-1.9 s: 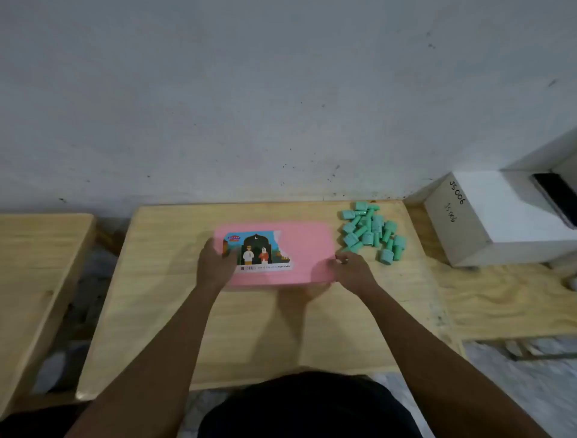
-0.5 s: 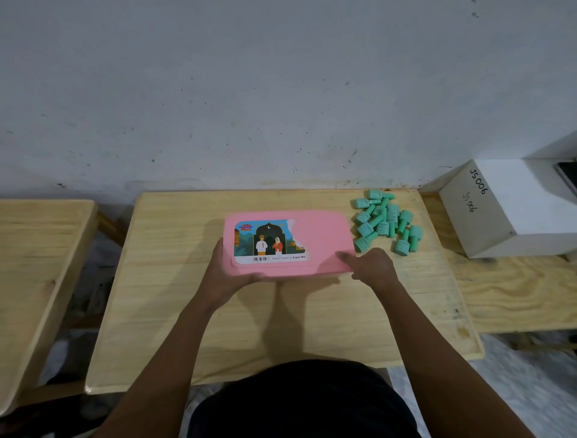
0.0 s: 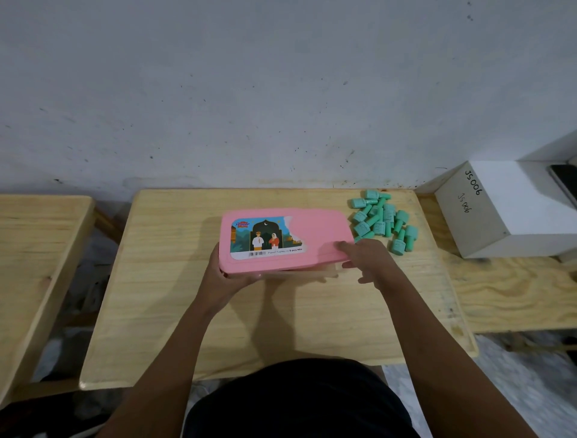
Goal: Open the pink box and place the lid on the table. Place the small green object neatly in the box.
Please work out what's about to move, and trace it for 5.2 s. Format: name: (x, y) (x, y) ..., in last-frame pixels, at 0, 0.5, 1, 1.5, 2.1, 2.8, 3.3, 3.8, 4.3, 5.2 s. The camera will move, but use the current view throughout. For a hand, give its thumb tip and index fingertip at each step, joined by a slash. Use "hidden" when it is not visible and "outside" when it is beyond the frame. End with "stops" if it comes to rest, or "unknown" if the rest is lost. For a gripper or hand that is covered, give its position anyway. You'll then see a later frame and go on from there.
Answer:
pink lid with picture sticker: (287, 240) (284, 237) (276, 224) (283, 229) (264, 191) (220, 232) (175, 255) (186, 256) stops
clear plastic box: (287, 258) (287, 258) (287, 258) (287, 258) (287, 258) (287, 258) (280, 241) (281, 242) stops
bunch of slim gold cartons: hidden hidden (269, 248) (269, 248) (269, 248) (269, 248) (269, 248) (269, 248) (269, 248) (255, 249)
left hand: (260, 278)/(241, 242) (243, 264)/(238, 249) (240, 265)/(231, 245) (227, 257)/(225, 246) (221, 246)/(230, 249) (182, 209)/(186, 221) (134, 249)/(141, 253) (201, 270)/(176, 257) (224, 239)/(230, 250) (222, 240)/(231, 248)
right hand: (337, 242)/(346, 251) (338, 235)/(345, 247) (337, 209)/(333, 211) (344, 219)/(342, 223) (321, 186)/(319, 184) (282, 186)/(278, 189) (243, 276)/(237, 273) (245, 273)/(238, 270) (314, 241)/(326, 218) (271, 261)/(273, 240)

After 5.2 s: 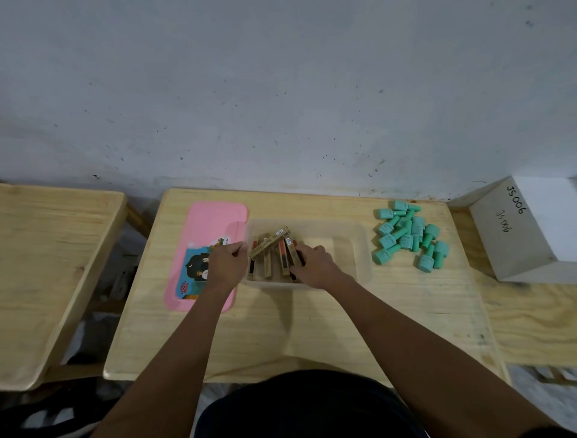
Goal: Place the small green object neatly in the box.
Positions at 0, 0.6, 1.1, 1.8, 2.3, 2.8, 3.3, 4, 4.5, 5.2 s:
small green bottle: (386, 254) (386, 254) (386, 254) (392, 253) (394, 232) (327, 232) (328, 234) (333, 236) stops
small green bottle: (426, 260) (426, 260) (426, 260) (423, 265) (416, 245) (354, 232) (351, 235) stops
left hand: (244, 245)/(252, 253) (271, 232)/(268, 223) (408, 251)/(404, 241) (394, 254)/(385, 253) (398, 226)/(396, 226) (333, 228)/(327, 225) (336, 234)/(330, 228) (340, 235)/(336, 231) (341, 238)/(333, 230) (339, 233)/(337, 227)
right hand: (292, 269)/(295, 247) (378, 254)/(373, 248) (442, 274)/(438, 269) (424, 248)/(435, 262) (428, 241)/(431, 243) (354, 227)/(359, 228) (350, 234)/(356, 231) (356, 234)/(358, 230) (364, 236)/(367, 229) (358, 228)/(357, 225)

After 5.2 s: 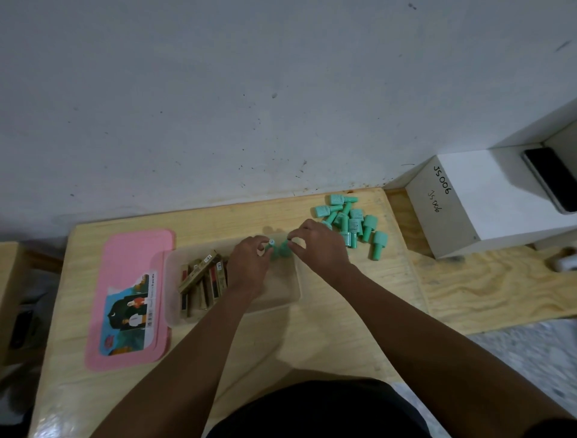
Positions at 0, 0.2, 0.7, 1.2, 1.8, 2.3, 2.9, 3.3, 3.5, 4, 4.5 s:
small green bottle: (336, 242) (336, 242) (336, 242) (336, 242) (336, 242) (336, 242) (339, 242) (329, 243) (298, 248) (258, 258) (262, 261)
small green bottle: (380, 244) (380, 244) (380, 244) (380, 244) (380, 244) (380, 244) (383, 241) (362, 239) (344, 243) (288, 256) (287, 255)
left hand: (272, 247)/(270, 240) (273, 245)/(271, 239) (271, 244)/(272, 237) (272, 241)/(271, 236) (280, 240)/(276, 231) (347, 260)/(344, 239) (345, 245)/(340, 238) (329, 232)/(331, 229) (301, 235)/(300, 235) (266, 247)/(250, 254) (269, 251)/(264, 256)
right hand: (288, 240)/(290, 235) (287, 240)/(291, 239) (288, 239)/(291, 237) (285, 247)/(287, 224) (297, 237)/(303, 228) (374, 254)/(384, 248) (388, 248)/(385, 248) (387, 238)/(383, 238) (362, 237)/(358, 243) (285, 251)/(290, 249) (290, 255)/(291, 249)

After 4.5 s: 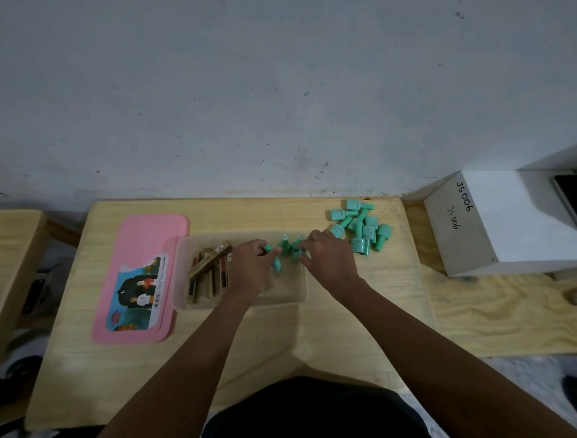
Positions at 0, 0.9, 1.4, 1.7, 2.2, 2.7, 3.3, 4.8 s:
small green bottle: (273, 257) (281, 257) (284, 251) stops
small green bottle: (339, 229) (339, 229) (339, 229) (339, 229) (339, 229) (339, 228) (334, 229) (282, 263)
small green bottle: (358, 243) (358, 243) (358, 243) (358, 243) (358, 243) (359, 244) (362, 230) (298, 263)
left hand: (281, 248)/(275, 253) (287, 260)/(286, 251) (290, 253)/(285, 245) (289, 253)/(284, 244) (297, 249)/(284, 240) (349, 228)/(342, 219) (344, 229)/(338, 224) (286, 269)/(285, 265)
right hand: (302, 254)/(303, 249) (305, 249)/(303, 241) (304, 249)/(305, 242) (305, 249)/(305, 240) (364, 255)/(366, 251) (365, 231)/(368, 224) (362, 224)/(365, 221) (301, 263)/(306, 256)

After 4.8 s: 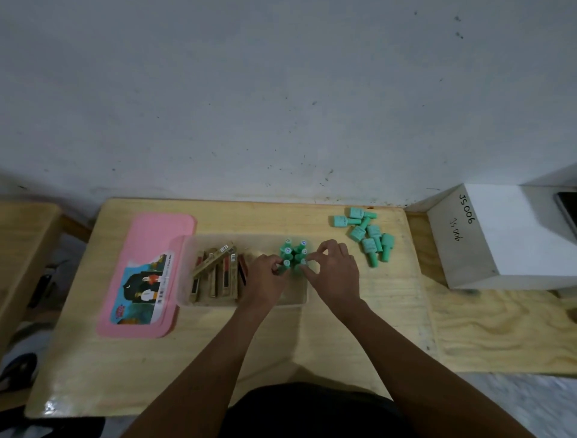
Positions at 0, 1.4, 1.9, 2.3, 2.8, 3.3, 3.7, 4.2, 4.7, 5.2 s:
small green bottle: (371, 250) (371, 250) (371, 250) (375, 248) (374, 253) (372, 240) (309, 239) (276, 266) (280, 274) (288, 273)
small green bottle: (387, 245) (387, 245) (387, 245) (389, 242) (401, 245) (395, 243) (355, 262) (304, 277) (300, 270) (302, 272)
left hand: (288, 271)/(287, 267) (294, 268)/(285, 258) (345, 258)/(340, 254) (364, 259)/(376, 245) (372, 256)/(377, 251) (369, 232)/(372, 236) (307, 228)/(310, 234) (284, 253)/(265, 264) (287, 267)/(271, 274) (294, 279)/(283, 283)
right hand: (303, 266)/(308, 260) (326, 270)/(329, 262) (398, 263)/(399, 262) (388, 250)/(394, 246) (411, 250)/(406, 248) (413, 251)/(409, 248) (375, 259)/(369, 258) (308, 272)/(308, 272) (303, 274)/(306, 270) (308, 275)/(308, 265)

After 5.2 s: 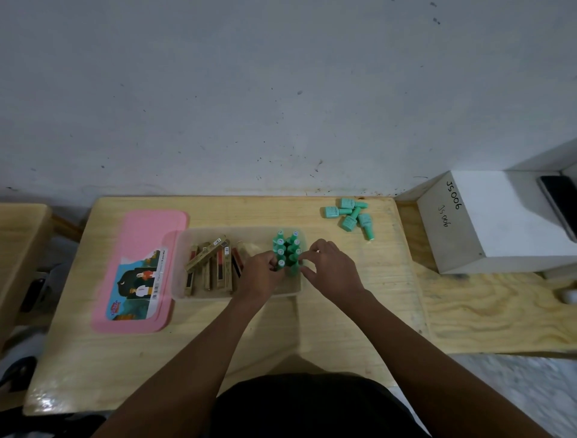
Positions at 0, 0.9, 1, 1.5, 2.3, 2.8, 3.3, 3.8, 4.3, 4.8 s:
small green bottle: (351, 220) (351, 220) (351, 220) (351, 220) (355, 211) (363, 216) (307, 231) (277, 264) (279, 269) (283, 270)
small green bottle: (366, 225) (366, 225) (366, 225) (366, 225) (372, 223) (391, 219) (333, 247) (295, 270) stops
left hand: (287, 269)/(276, 273) (282, 269)/(280, 264) (282, 269)/(279, 264) (298, 255)/(280, 248) (362, 210)/(352, 210) (368, 203)/(362, 207) (311, 217)/(303, 222) (281, 257)/(272, 260) (284, 274)/(280, 272) (289, 273)/(284, 272)
right hand: (301, 264)/(300, 255) (299, 260)/(301, 253) (299, 261)/(302, 253) (362, 243)/(365, 239) (380, 225)/(379, 226) (402, 216)/(402, 207) (341, 236)/(339, 227) (301, 274)/(300, 263) stops

